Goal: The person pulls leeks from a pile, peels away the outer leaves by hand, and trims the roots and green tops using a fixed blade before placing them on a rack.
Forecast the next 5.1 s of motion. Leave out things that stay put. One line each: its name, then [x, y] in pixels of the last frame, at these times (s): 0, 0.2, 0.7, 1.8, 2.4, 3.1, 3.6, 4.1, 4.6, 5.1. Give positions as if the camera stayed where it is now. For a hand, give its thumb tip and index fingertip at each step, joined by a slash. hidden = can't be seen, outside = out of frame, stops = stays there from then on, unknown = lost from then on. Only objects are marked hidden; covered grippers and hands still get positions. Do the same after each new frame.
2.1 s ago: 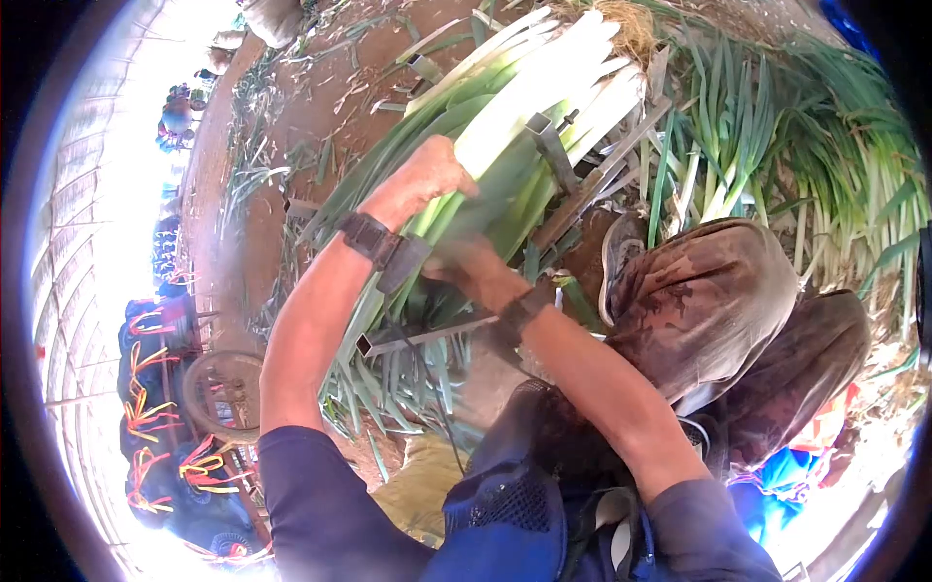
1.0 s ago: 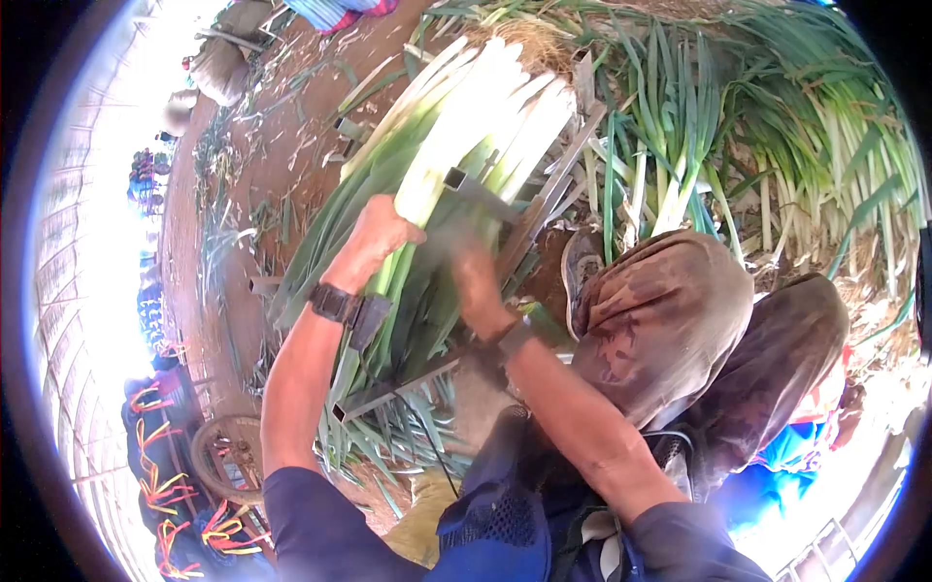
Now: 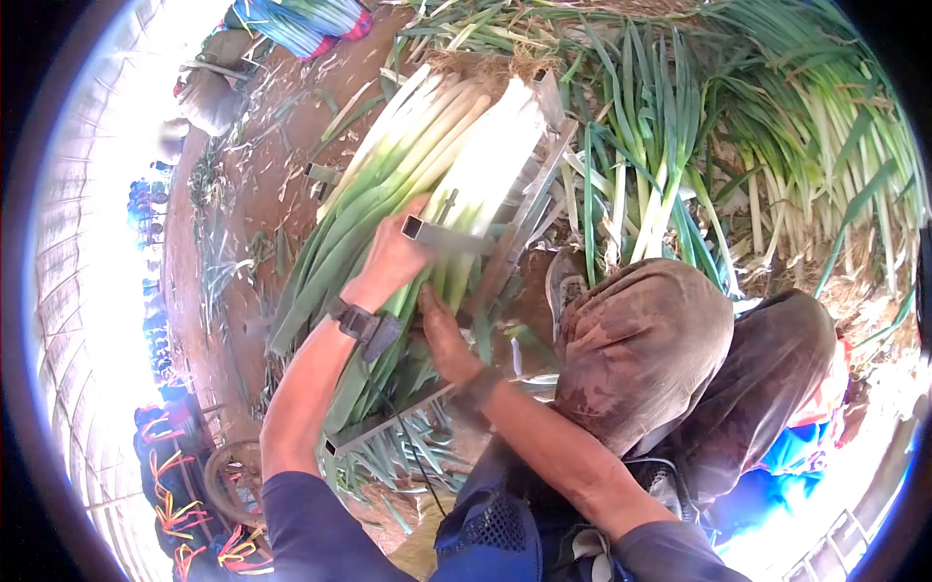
bunch of peeled leeks: [444, 218] [444, 221] [479, 200] stops
bunch of three long leeks: hidden hidden hidden hidden hidden [769, 164] [769, 164] [772, 162] [773, 167] [755, 288]
left hand: [446, 247]/[430, 204] [443, 244]/[429, 199] [400, 306]/[400, 244] [613, 293]/[606, 176] [725, 132]/[707, 108] [706, 153]/[703, 132] [697, 179]/[700, 158] [715, 208]/[720, 178] [709, 218]/[711, 193] [717, 293]/[701, 286]
right hand: [424, 291]/[414, 279] [430, 287]/[414, 283] [425, 291]/[405, 297] [703, 156]/[684, 136] [768, 242]/[771, 239] [675, 220]/[689, 223] [768, 230]/[789, 221] [767, 227]/[766, 222] [751, 251]/[748, 234] [666, 346]/[652, 345]

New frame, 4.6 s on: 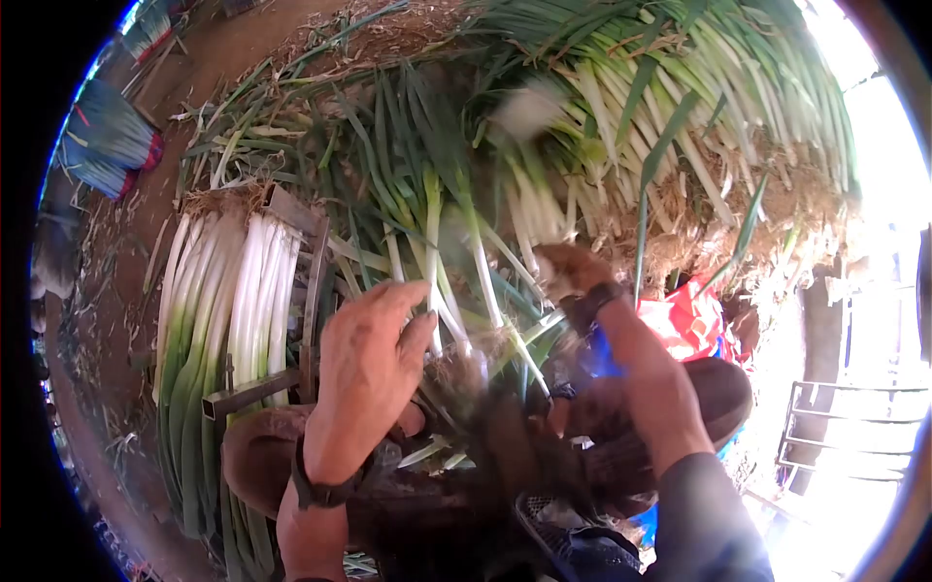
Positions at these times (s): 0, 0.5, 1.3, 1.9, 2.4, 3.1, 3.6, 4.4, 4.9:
bunch of three long leeks: [527, 182] [482, 356] [425, 488] [532, 478] [551, 438] [578, 451] [606, 478] hidden [188, 425]
left hand: [425, 311]/[419, 284] [486, 359]/[481, 346] [352, 462]/[440, 441] [523, 457]/[519, 407] [404, 402]/[385, 336] [552, 419]/[560, 398] [614, 469]/[532, 384] unknown
right hand: [544, 265]/[536, 248] [450, 435]/[442, 433] [448, 419]/[452, 398] [592, 483]/[510, 357] [646, 444]/[610, 364] [648, 442]/[601, 335] [630, 469]/[595, 384] [256, 290]/[241, 246] [259, 286]/[250, 283]

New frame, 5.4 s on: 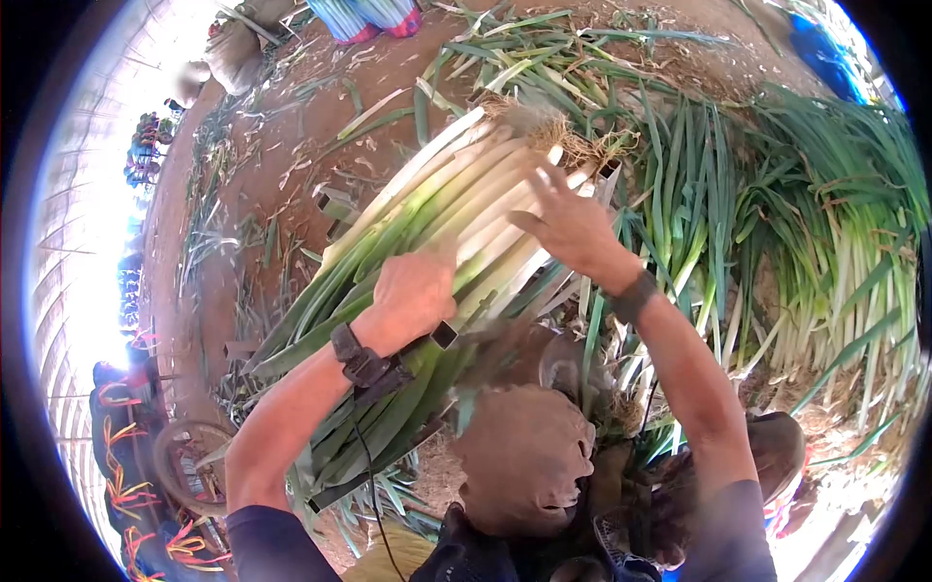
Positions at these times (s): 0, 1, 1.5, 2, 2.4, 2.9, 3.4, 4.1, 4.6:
bunch of three long leeks: [437, 269] [436, 249] stops
single unpeeled leek: hidden [749, 320] [732, 329] [734, 288] stops
pair of unpeeled leeks: hidden hidden hidden [811, 305] [811, 305] [806, 308] [806, 312] [664, 270] [764, 304]
left hand: [438, 293]/[445, 228] [413, 317]/[425, 265] [427, 313]/[431, 262] [439, 316]/[437, 261] [436, 316]/[433, 258] [438, 323]/[434, 261] [431, 314]/[425, 261] [424, 315]/[424, 264] [431, 312]/[432, 263]
right hand: [518, 216]/[535, 166] [678, 337]/[690, 321] [719, 388]/[724, 388] [771, 332]/[787, 326] [798, 329]/[814, 321] [790, 335]/[791, 332] [778, 329]/[776, 340] [638, 368]/[638, 363] [764, 350]/[765, 349]

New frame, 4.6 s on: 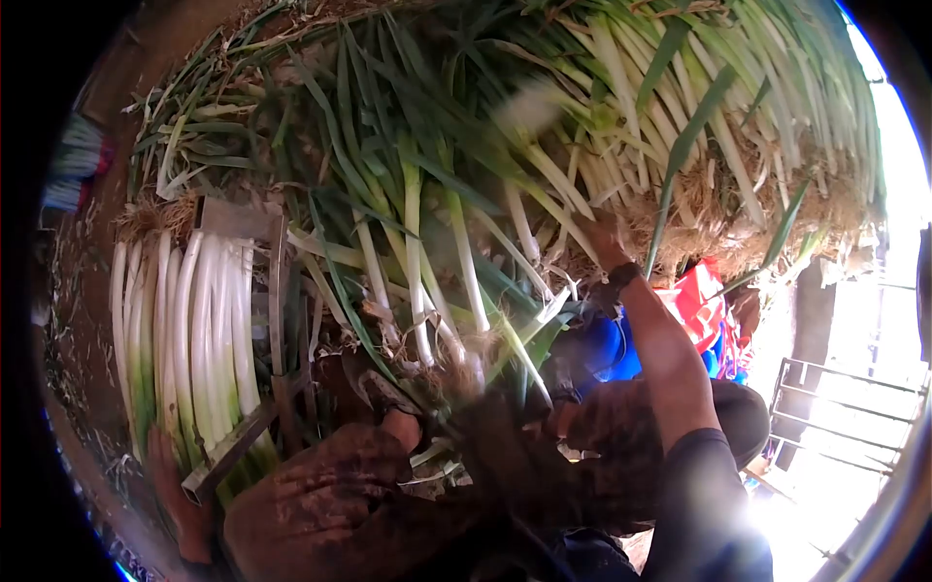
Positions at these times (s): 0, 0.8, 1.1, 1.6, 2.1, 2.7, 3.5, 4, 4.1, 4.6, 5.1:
bunch of thick rooted leeks: hidden hidden hidden [601, 102] [575, 120] [513, 170] [502, 202] [523, 322] [525, 350] [416, 574] [409, 225]
left hand: [195, 465]/[163, 430] [205, 469]/[163, 429] [199, 468]/[162, 432] [199, 468]/[160, 430] [200, 467]/[160, 432] [203, 468]/[161, 430] [202, 469]/[160, 432] [193, 526]/[161, 490] [205, 552]/[168, 517] outside [459, 336]/[468, 338]
right hand: [572, 210]/[576, 205] [536, 236]/[560, 191] [629, 156]/[632, 134] [643, 144]/[643, 127] [597, 143]/[613, 134] [535, 221]/[537, 218] [504, 255]/[506, 246] [515, 411]/[493, 387] [509, 429]/[486, 413] outside/[449, 578] [479, 285]/[469, 282]

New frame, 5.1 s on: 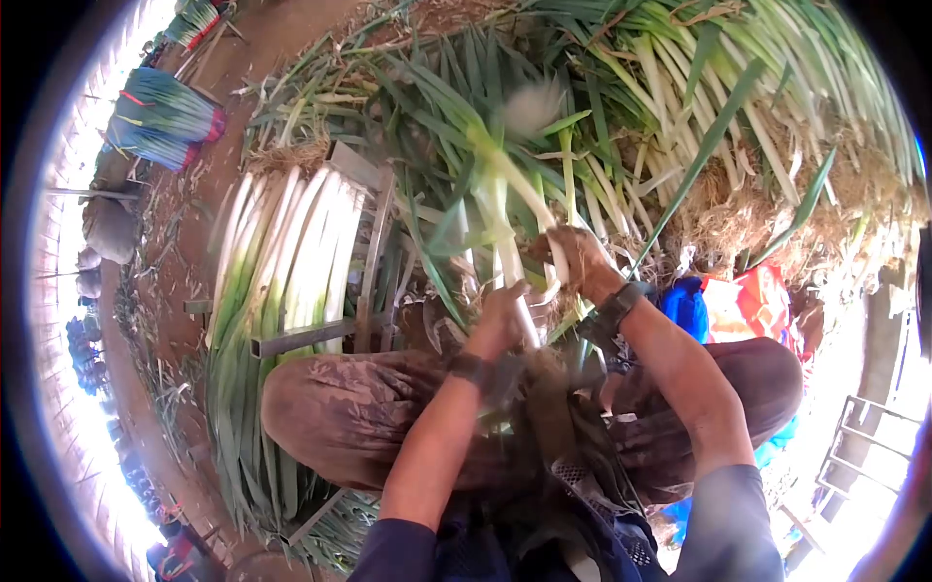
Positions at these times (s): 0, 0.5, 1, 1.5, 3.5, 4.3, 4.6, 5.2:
bunch of thick rooted leeks: [492, 182] [489, 185] [490, 175] [497, 182] [544, 361] [447, 413] [401, 459] [595, 448]
left hand: [524, 277]/[533, 284] [527, 279]/[509, 263] [544, 271]/[530, 255] [577, 278]/[578, 269] [537, 449]/[558, 401] [438, 488]/[456, 460] [364, 500]/[439, 443] [589, 436]/[607, 400]
right hand: [547, 238]/[539, 238] [569, 228]/[573, 225] [613, 202]/[625, 199] [568, 305]/[573, 287] [662, 333]/[672, 265] [555, 354]/[483, 318] [468, 443]/[431, 407] [607, 561]/[555, 401]

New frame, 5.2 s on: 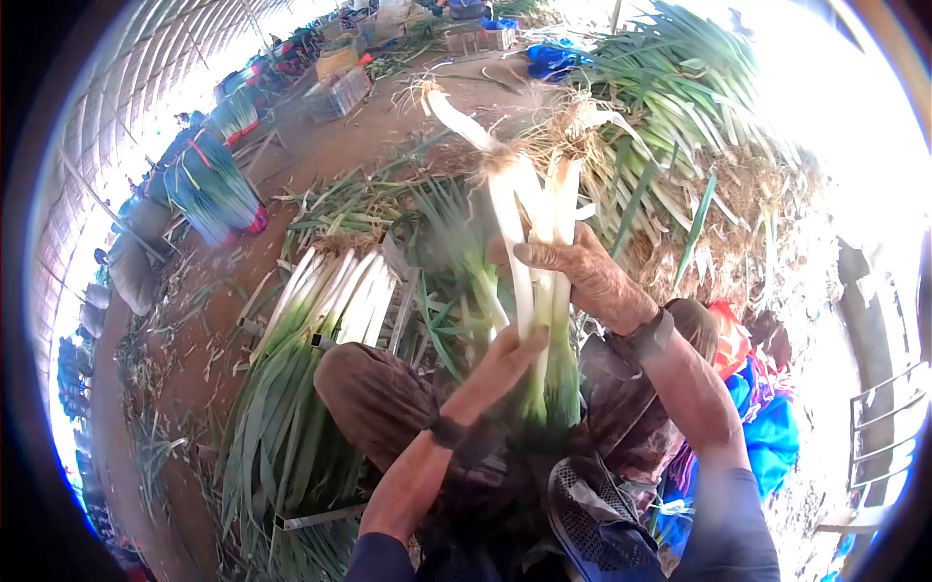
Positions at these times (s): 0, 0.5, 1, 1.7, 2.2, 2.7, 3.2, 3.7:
bunch of thick rooted leeks: [543, 313] [533, 327] [543, 328] [547, 328] [542, 332] [544, 317] [532, 317] [536, 328]
left hand: [544, 328]/[556, 324] [528, 338]/[529, 323] [529, 340]/[535, 319] [535, 316]/[522, 290] [534, 323]/[528, 312] [532, 308]/[529, 296] [533, 316]/[514, 292] [508, 312]/[461, 268]
right hand: [525, 245]/[504, 229] [529, 244]/[517, 229] [549, 226]/[525, 215] [544, 256]/[529, 222] [535, 260]/[515, 258] [542, 267]/[516, 256] [549, 248]/[514, 237] [559, 248]/[529, 233]

